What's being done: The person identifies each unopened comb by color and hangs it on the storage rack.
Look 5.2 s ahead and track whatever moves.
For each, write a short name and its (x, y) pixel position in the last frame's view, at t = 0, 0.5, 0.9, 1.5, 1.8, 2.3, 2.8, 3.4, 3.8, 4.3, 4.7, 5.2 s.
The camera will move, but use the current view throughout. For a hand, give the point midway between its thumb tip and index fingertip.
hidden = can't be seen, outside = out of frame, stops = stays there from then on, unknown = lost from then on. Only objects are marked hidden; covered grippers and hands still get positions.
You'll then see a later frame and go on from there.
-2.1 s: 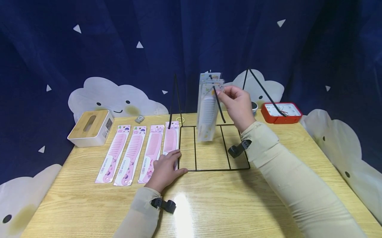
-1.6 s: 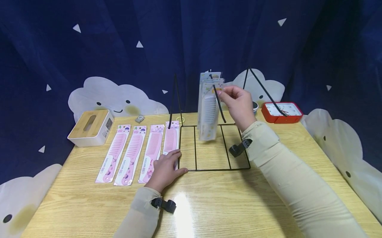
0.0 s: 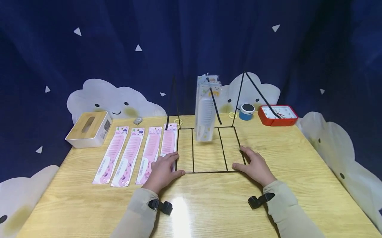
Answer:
packaged pink fine-tooth comb: (168, 147) (168, 147) (168, 147) (169, 151) (169, 153) (170, 155) (172, 163) (175, 163) (176, 157) (176, 158) (178, 155) (177, 153)
left hand: (184, 163) (182, 161) (173, 135) (170, 125) (171, 127) (171, 122) (167, 131) (169, 135) (169, 131) (169, 129) (167, 129) (168, 126)

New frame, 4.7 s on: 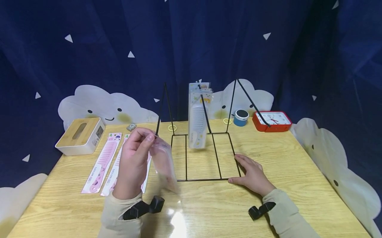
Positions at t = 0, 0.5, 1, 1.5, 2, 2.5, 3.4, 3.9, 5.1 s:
packaged pink fine-tooth comb: (164, 164) (162, 160) (164, 144) (162, 133) (162, 126) (162, 118) (164, 111) stops
packaged pink fine-tooth comb: (146, 181) (146, 181) (146, 181) (146, 181) (146, 181) (146, 181) (146, 163) (147, 172) (140, 156)
left hand: (155, 136) (156, 133) (168, 135) (168, 138) (167, 143) (163, 142) (151, 146) (155, 152) (143, 135)

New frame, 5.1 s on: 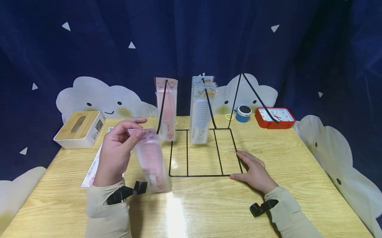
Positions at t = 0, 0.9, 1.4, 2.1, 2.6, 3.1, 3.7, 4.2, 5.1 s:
packaged pink fine-tooth comb: (152, 159) (166, 155) (166, 155) (168, 131) (167, 125) (165, 117) (166, 116) (169, 112) (169, 112)
left hand: (145, 130) (160, 132) (162, 129) (168, 130) (170, 138) (165, 135) (166, 137) (155, 138) (147, 143)

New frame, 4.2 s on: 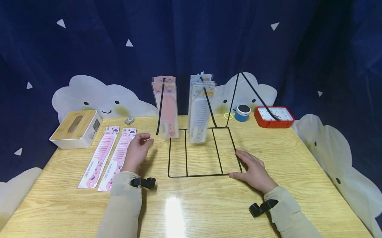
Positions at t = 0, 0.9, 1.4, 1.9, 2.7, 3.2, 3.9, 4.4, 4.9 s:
packaged pink wide-tooth comb: (118, 159) (117, 159) (121, 166) (124, 171) (141, 166) (137, 155) (142, 152) (148, 155) (154, 162)
left hand: (153, 138) (145, 143) (147, 149) (147, 147) (146, 145) (135, 125) (130, 121) (134, 125) (144, 132)

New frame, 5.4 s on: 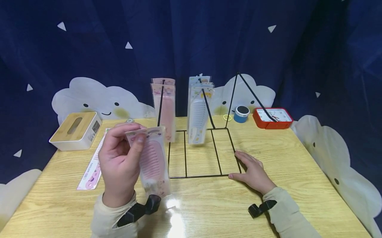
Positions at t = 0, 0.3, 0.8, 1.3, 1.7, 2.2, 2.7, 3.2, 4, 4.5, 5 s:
packaged pink wide-tooth comb: (152, 161) (154, 160) (158, 158) (162, 159) (161, 162) (156, 165) (158, 164) (168, 150) (165, 129) (164, 123) (165, 122)
left hand: (144, 130) (148, 129) (154, 129) (161, 130) (156, 131) (155, 136) (154, 135) (157, 130) (162, 132) (161, 131) (128, 137)

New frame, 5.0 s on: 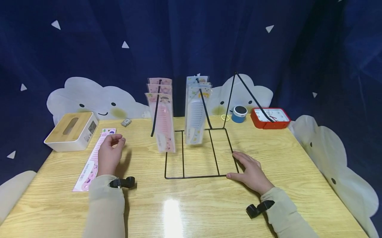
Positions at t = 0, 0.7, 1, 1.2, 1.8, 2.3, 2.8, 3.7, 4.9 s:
packaged pink wide-tooth comb: (93, 160) (102, 169) (104, 177) (114, 174) (117, 166) (125, 169) (134, 175) hidden (164, 148)
left hand: (125, 137) (120, 154) (125, 154) (126, 153) (127, 138) (131, 135) (145, 139) (153, 133) (156, 128)

